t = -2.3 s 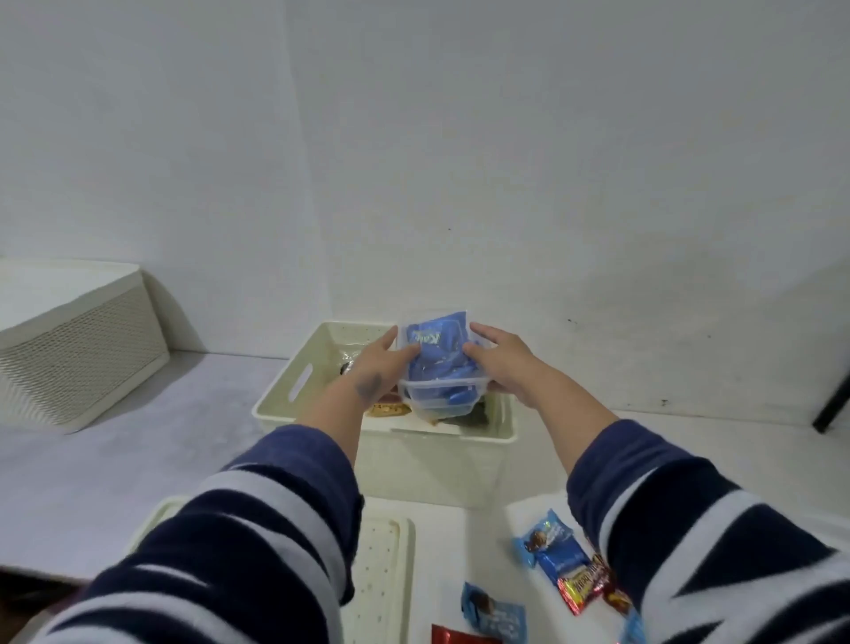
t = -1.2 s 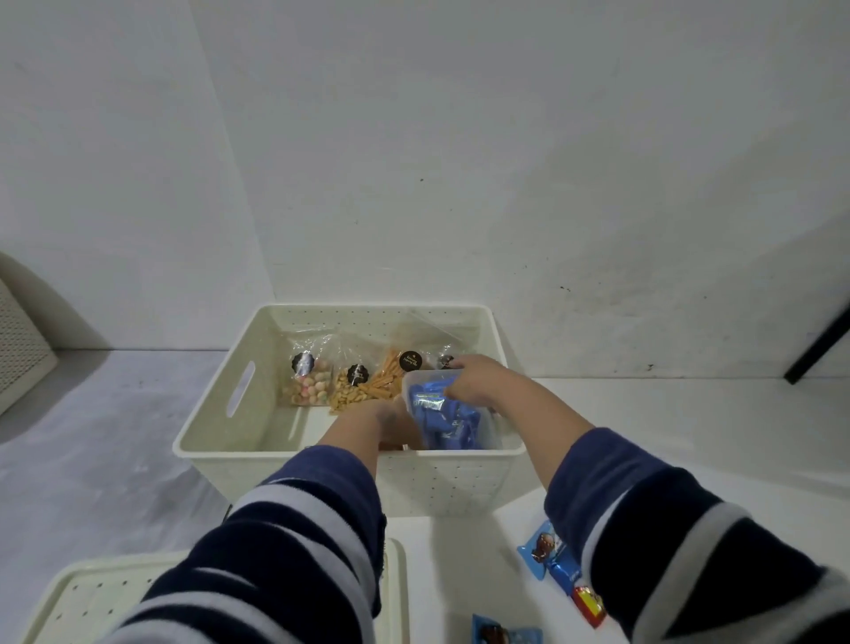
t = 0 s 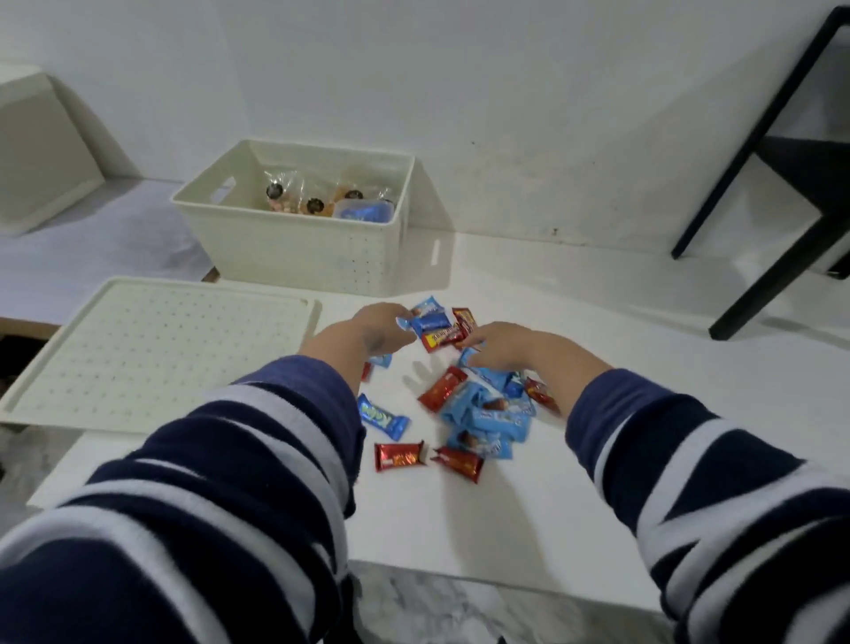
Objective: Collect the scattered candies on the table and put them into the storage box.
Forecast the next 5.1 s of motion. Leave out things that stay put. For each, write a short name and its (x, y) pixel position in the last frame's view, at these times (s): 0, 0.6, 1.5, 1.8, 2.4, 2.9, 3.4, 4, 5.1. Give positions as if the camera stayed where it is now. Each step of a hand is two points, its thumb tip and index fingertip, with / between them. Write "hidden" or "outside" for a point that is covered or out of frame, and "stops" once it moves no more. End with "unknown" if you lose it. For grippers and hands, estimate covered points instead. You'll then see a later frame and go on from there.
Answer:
bunch of light blue candies: (486, 409) (480, 414) (452, 384) (451, 382) (448, 386) (449, 383) (454, 394) (439, 288) (305, 246)
bunch of red and blue candies: (396, 425) (406, 419) (408, 364) (408, 366) (408, 358) (406, 356) (397, 380) (357, 274) (246, 220)
left hand: (414, 334)/(409, 316) (469, 458)/(425, 386) (426, 380)/(423, 349) (429, 382)/(422, 348) (438, 397)/(428, 339) (429, 376)/(414, 353) (412, 391)/(400, 378) (370, 290)/(357, 282) (257, 214)/(263, 204)
right hand: (466, 360)/(465, 344) (488, 460)/(492, 369) (443, 390)/(451, 354) (443, 390)/(450, 353) (443, 394)/(450, 354) (445, 389)/(459, 361) (464, 418)/(470, 385) (456, 312)/(458, 278) (263, 225)/(274, 205)

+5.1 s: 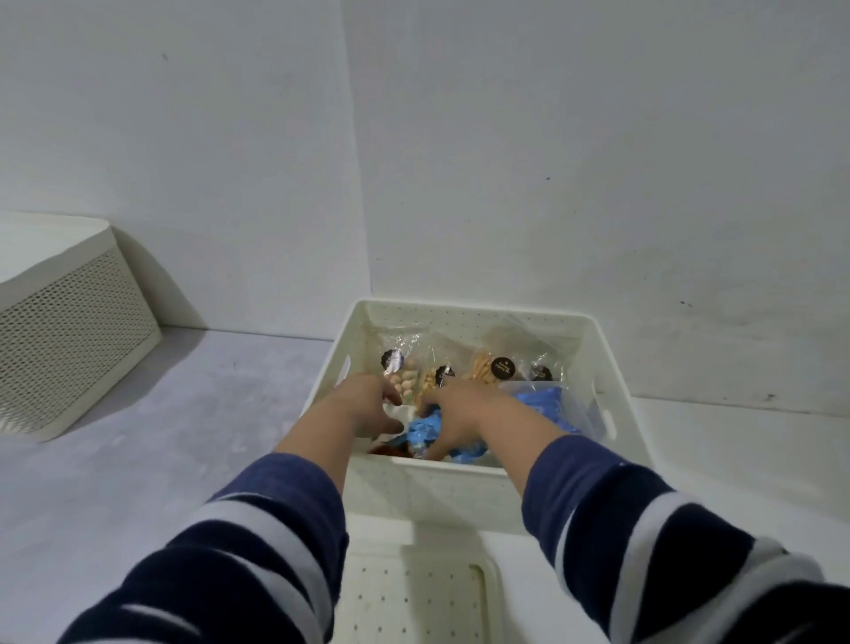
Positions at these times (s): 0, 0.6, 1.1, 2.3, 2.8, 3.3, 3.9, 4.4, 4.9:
bunch of blue and red-yellow candies: (686, 589) (686, 589) (686, 589) (687, 587) (692, 575) (714, 602) outside outside (600, 623)
left hand: (401, 427)/(399, 401) (576, 417)/(573, 403) outside outside/(719, 620) outside/(742, 566) outside/(743, 582) outside outside outside
right hand: (424, 460)/(420, 408) (641, 449)/(628, 416) outside outside outside/(801, 594) outside/(798, 607) outside outside outside

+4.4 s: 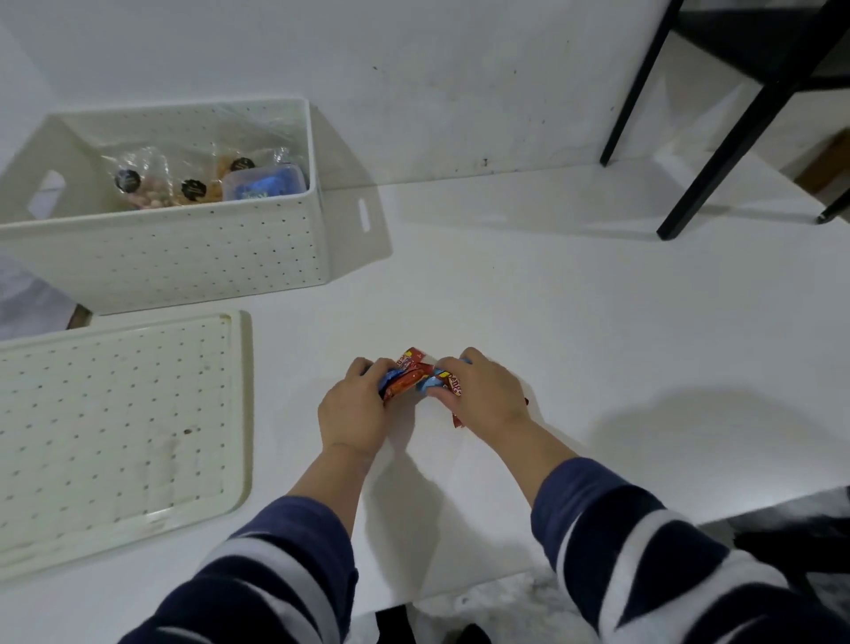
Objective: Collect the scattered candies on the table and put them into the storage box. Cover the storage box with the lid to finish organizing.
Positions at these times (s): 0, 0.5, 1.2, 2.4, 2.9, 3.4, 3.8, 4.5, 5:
cream perforated lid: (106, 432) (106, 432) (106, 432) (106, 432) (189, 411) (190, 409) (167, 325) (153, 330) (176, 218)
bunch of blue and red-yellow candies: (397, 374) (249, 277) (105, 172) hidden hidden hidden hidden hidden hidden
bunch of red candies with one blue: (449, 385) (371, 281) (115, 152) hidden hidden hidden hidden hidden hidden
left hand: (393, 386)/(394, 363) (222, 288)/(228, 268) (70, 153)/(59, 170) outside outside outside outside outside outside
right hand: (429, 382)/(435, 362) (351, 281)/(364, 268) (102, 157)/(146, 163) (113, 321)/(145, 316) (155, 444)/(211, 377) (151, 439)/(208, 367) (96, 324)/(184, 254) (87, 328)/(166, 277) (85, 178)/(191, 131)

